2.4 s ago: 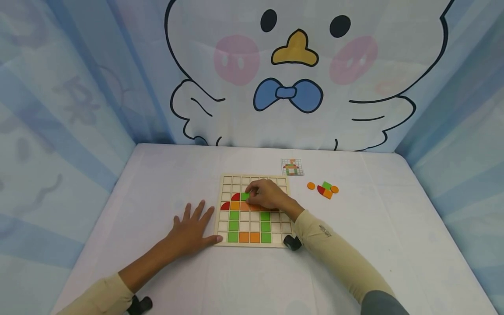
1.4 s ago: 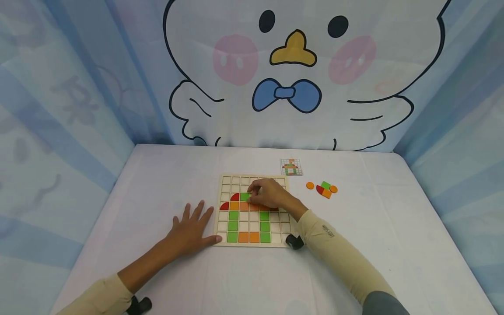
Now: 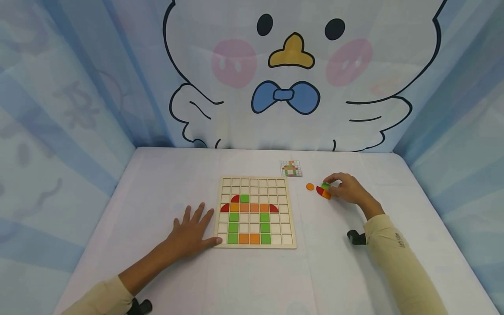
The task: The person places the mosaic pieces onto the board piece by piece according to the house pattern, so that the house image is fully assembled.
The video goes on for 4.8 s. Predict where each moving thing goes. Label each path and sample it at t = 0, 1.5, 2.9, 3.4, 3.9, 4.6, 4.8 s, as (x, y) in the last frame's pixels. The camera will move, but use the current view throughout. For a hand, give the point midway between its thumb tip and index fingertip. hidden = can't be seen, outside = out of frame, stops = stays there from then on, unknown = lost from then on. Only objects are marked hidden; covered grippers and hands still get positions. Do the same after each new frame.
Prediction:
green square tile: (325, 186) (321, 187) (298, 190) (286, 193) (279, 194) (258, 197) (255, 198)
right hand: (325, 185) (323, 187) (299, 188) (287, 190) (280, 191) (260, 194) (257, 195)

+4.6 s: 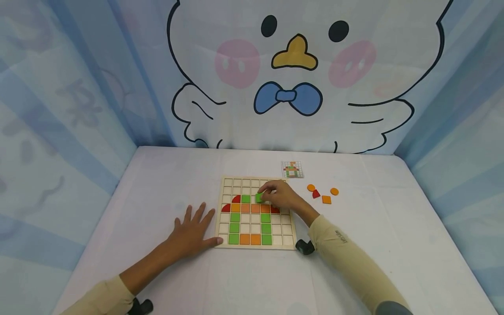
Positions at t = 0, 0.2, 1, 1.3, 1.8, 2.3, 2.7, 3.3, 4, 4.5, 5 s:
right hand: (262, 194) (259, 196) (257, 198) (257, 198) (258, 197) (283, 191) (311, 191) (315, 194) stops

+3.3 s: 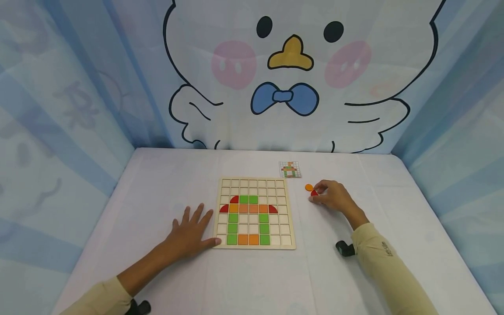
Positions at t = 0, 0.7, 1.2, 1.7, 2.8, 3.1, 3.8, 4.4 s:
red quarter-circle tile: (314, 193) (314, 195) (315, 196) (314, 199) (301, 197) (293, 198) (279, 197) (265, 198)
right hand: (313, 193) (312, 196) (313, 196) (313, 197) (297, 201) (291, 199) (279, 198) (265, 199)

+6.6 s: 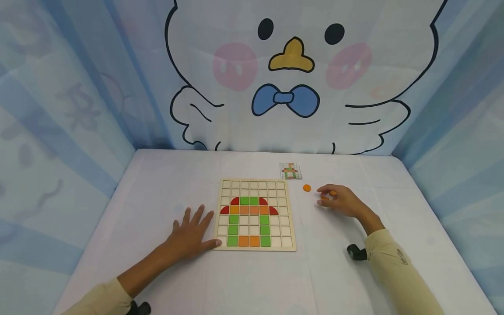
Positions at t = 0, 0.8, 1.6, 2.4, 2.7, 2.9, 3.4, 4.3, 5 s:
orange square tile: hidden (326, 201) (326, 203) (303, 200) (292, 198) (285, 198) (271, 195) (254, 192) (253, 192)
right hand: (317, 197) (325, 201) (323, 202) (300, 200) (290, 200) (284, 199) (272, 196) (256, 192) (256, 192)

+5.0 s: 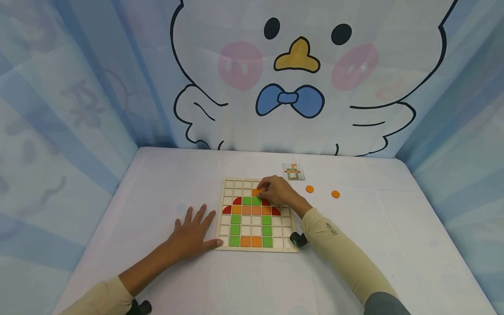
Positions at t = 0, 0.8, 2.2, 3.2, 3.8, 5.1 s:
orange round tile: (310, 189) hidden (310, 190) (283, 187) (265, 187) (256, 185)
right hand: (259, 192) (281, 188) (308, 189) (283, 187) (265, 187) (259, 183)

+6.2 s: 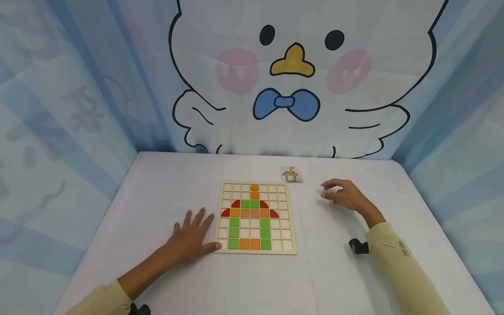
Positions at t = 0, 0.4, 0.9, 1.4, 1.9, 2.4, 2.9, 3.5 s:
orange round tile: (333, 196) (333, 196) (334, 197) (332, 196) (311, 194) (281, 191) (269, 189) (264, 187)
right hand: (322, 190) (333, 193) (333, 196) (330, 196) (308, 194) (282, 190) (269, 188) (267, 187)

